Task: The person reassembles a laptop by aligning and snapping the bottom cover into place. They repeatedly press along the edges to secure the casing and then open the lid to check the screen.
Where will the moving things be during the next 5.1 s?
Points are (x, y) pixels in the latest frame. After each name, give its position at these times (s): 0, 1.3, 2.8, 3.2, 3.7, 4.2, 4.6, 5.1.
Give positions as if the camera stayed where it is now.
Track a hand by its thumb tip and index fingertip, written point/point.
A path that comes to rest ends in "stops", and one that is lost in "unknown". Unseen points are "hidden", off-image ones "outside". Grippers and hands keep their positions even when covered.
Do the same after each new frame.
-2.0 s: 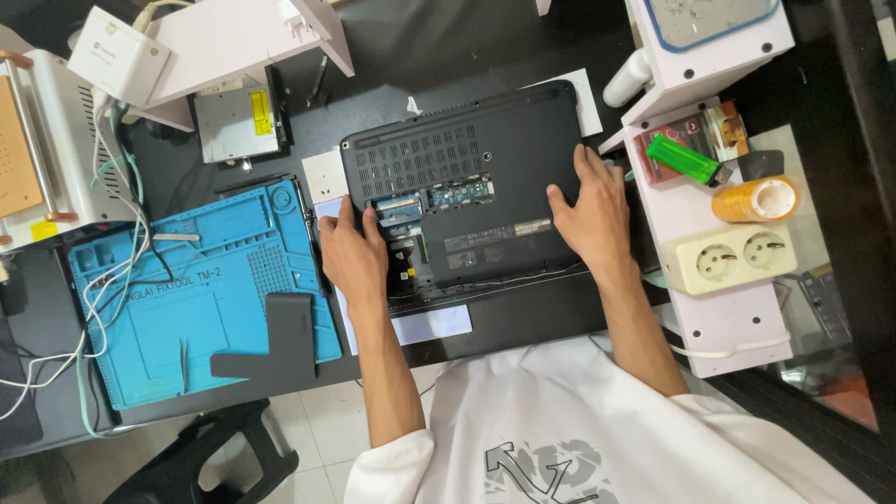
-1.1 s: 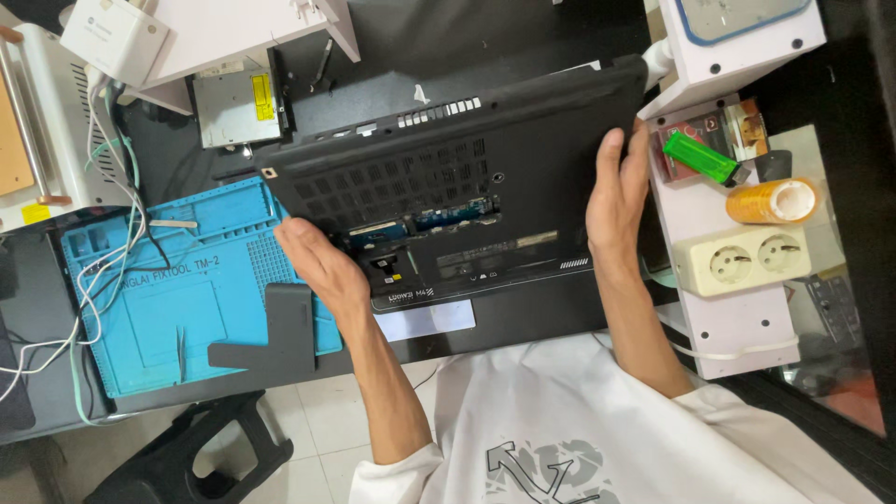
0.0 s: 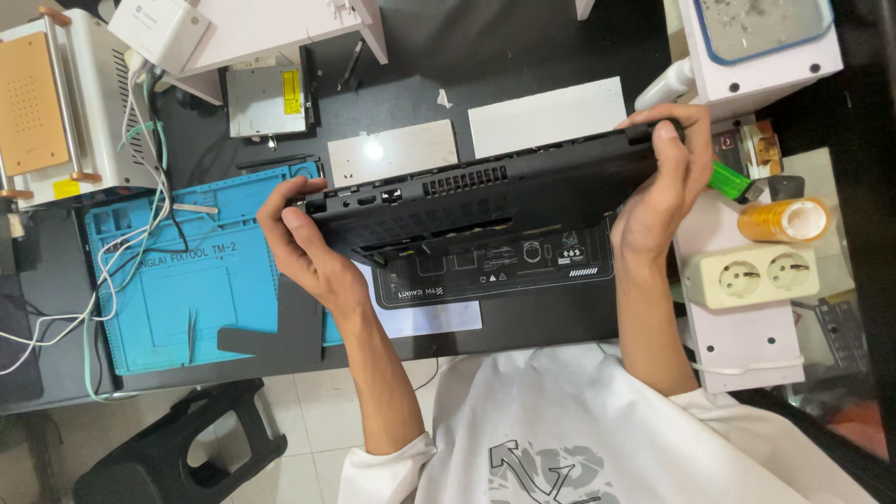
black laptop: (473, 200) (512, 208) stops
left hand: (288, 209)/(302, 181) (509, 225)/(494, 183) (539, 195)/(531, 164) (534, 195)/(524, 169) (529, 207)/(524, 177) (529, 204)/(539, 167) (532, 207)/(545, 162) (535, 206)/(534, 161)
right hand: (664, 126)/(646, 127) (564, 203)/(576, 174) (568, 194)/(579, 168) (562, 197)/(574, 171) (562, 205)/(575, 171) (560, 208)/(573, 170) (561, 200)/(576, 167) (559, 198)/(579, 163)

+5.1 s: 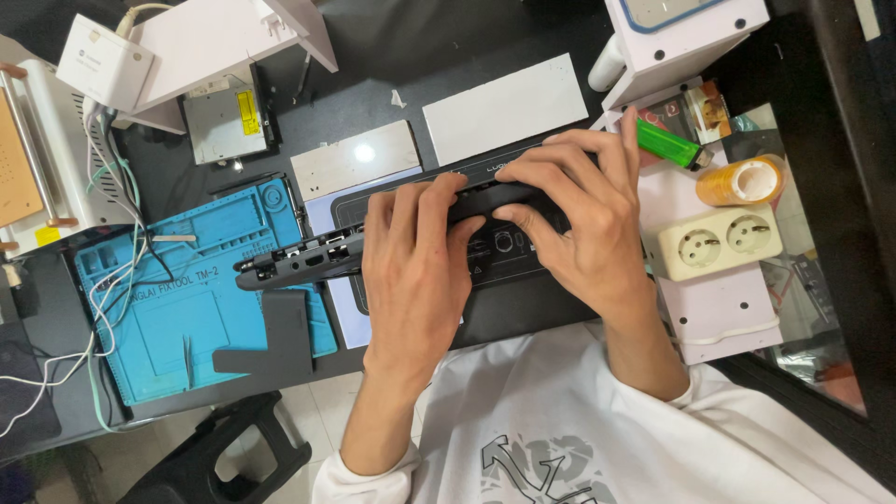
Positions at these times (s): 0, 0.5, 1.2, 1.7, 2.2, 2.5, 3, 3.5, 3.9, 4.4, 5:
black laptop: (441, 224) (437, 228) (421, 224) (420, 229) (405, 204) (337, 248) (396, 208) (365, 211) (431, 226) (442, 229) (433, 218)
left hand: (471, 219)/(458, 178) (472, 213)/(457, 192) (373, 236)/(355, 206) (254, 268)/(270, 243) (186, 247)/(239, 261) (66, 264)/(144, 282) (255, 286)/(301, 270) (200, 306)/(221, 294) (295, 332)/(265, 281) (310, 300)/(292, 268) (288, 277)/(281, 245)
right hand: (494, 208)/(508, 172) (493, 213)/(507, 183) (493, 206)/(504, 178) (517, 200)/(533, 169) (581, 140)/(576, 120) (486, 214)/(488, 191) (521, 137)/(516, 131) (481, 193)/(472, 137) (571, 171)/(551, 126) (592, 171)/(561, 146) (438, 274)/(438, 213)

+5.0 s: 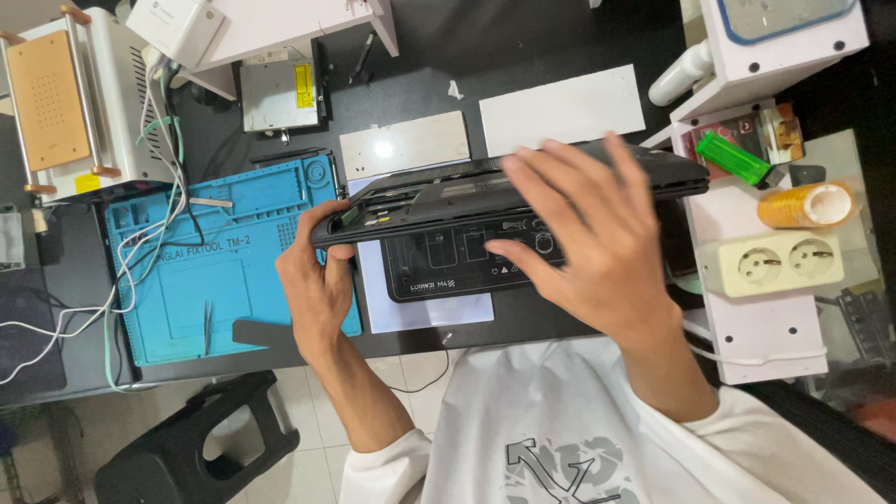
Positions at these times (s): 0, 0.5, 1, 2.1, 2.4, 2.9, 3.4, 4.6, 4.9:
black laptop: (497, 196) (503, 190) (493, 198) (533, 168) (540, 162) (551, 159) (544, 160) (498, 185) (492, 189)
left hand: (354, 234)/(339, 206) (361, 228)/(337, 208) (415, 228)/(403, 196) (585, 190)/(574, 145) (592, 182)/(584, 146) (620, 189)/(606, 144) (622, 183)/(608, 151) (440, 258)/(450, 235) (449, 267)/(453, 251)
right hand: (510, 246)/(528, 182) (479, 221)/(469, 187) (557, 214)/(569, 169) (633, 185)/(660, 145) (635, 187)/(664, 158) (639, 190)/(666, 150) (634, 191)/(658, 157) (644, 209)/(619, 194) (637, 233)/(639, 195)

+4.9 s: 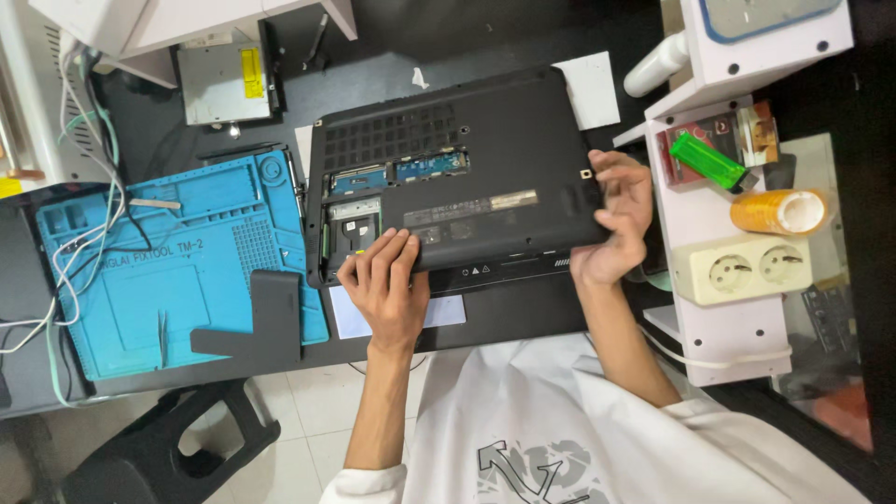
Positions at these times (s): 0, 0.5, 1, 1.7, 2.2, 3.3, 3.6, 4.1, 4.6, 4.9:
thin black pry tool: (241, 150) (241, 150) (241, 150) (241, 150) (253, 140) (484, 277) (488, 286) (492, 285) (491, 280) (494, 273)
left hand: (411, 259)/(413, 243) (424, 267)/(424, 237) (429, 264)/(423, 244) (299, 236)/(294, 239) (242, 149)/(239, 132) (482, 300)/(473, 297) (489, 316)/(483, 308) (492, 313)/(493, 308) (494, 305)/(496, 289) (493, 298)/(498, 282)
right hand: (604, 221)/(607, 181) (564, 228)/(579, 188) (561, 227)/(575, 187) (517, 253)/(520, 213) (492, 256)/(476, 237) (536, 254)/(549, 210) (522, 264)/(513, 230) (519, 262)/(511, 229) (533, 251)/(536, 222) (565, 226)/(584, 192)

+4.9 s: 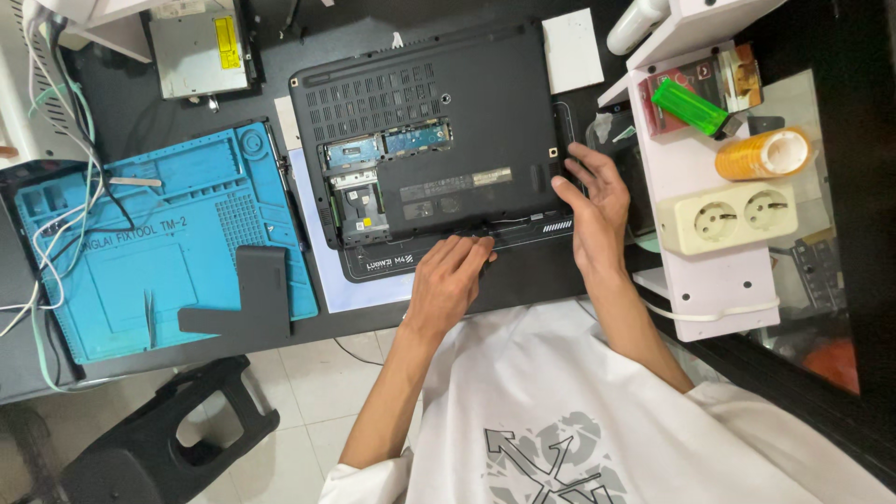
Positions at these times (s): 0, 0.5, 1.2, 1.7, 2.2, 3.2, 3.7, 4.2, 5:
thin black pry tool: (484, 235) (482, 244) (488, 240) (495, 232) (494, 234) (507, 232) (492, 234) (492, 231) (501, 230)
left hand: (483, 260)/(488, 242) (478, 264)/(479, 252) (487, 265)/(485, 250) (497, 263)/(495, 246) (497, 259)/(495, 242) (504, 261)/(504, 242) (491, 267)/(492, 250) (482, 266)/(485, 245) (489, 262)/(495, 243)
right hand: (555, 185)/(574, 148) (582, 181)/(590, 153) (581, 186)/(596, 165) (584, 185)/(596, 166) (586, 185)/(596, 165) (569, 197)/(585, 174) (536, 218)/(543, 195) (526, 217)/(538, 190) (518, 215)/(526, 192)

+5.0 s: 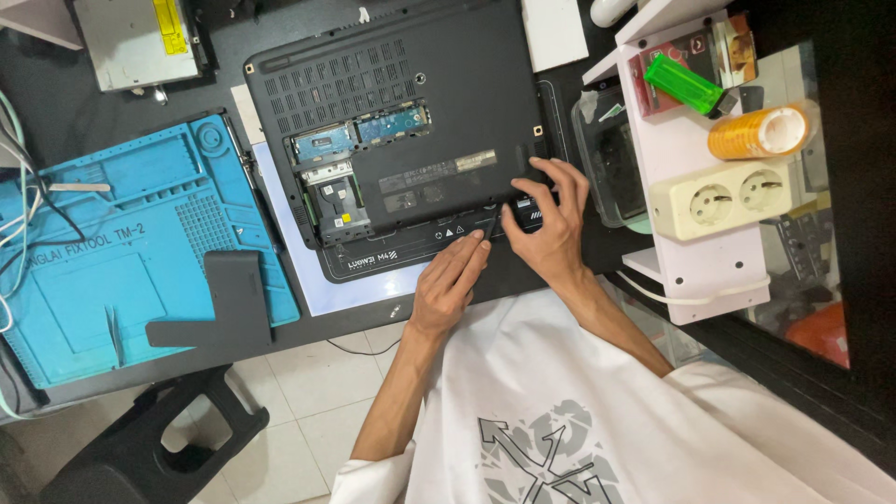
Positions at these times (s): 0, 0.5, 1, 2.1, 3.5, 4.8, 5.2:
black laptop: (398, 119) (396, 118) (403, 118) (398, 117) (406, 119) (418, 112) (397, 64)
left hand: (480, 259)/(485, 241) (472, 261)/(476, 244) (470, 259)/(475, 244) (289, 229)/(246, 212) (465, 199)/(459, 164) (404, 38)/outside unknown
right hand: (508, 207)/(515, 184) (509, 204)/(508, 185) (529, 196)/(542, 163) (529, 183)/(558, 164) (545, 160)/(567, 148) (513, 193)/(525, 174) (518, 173)/(528, 157)

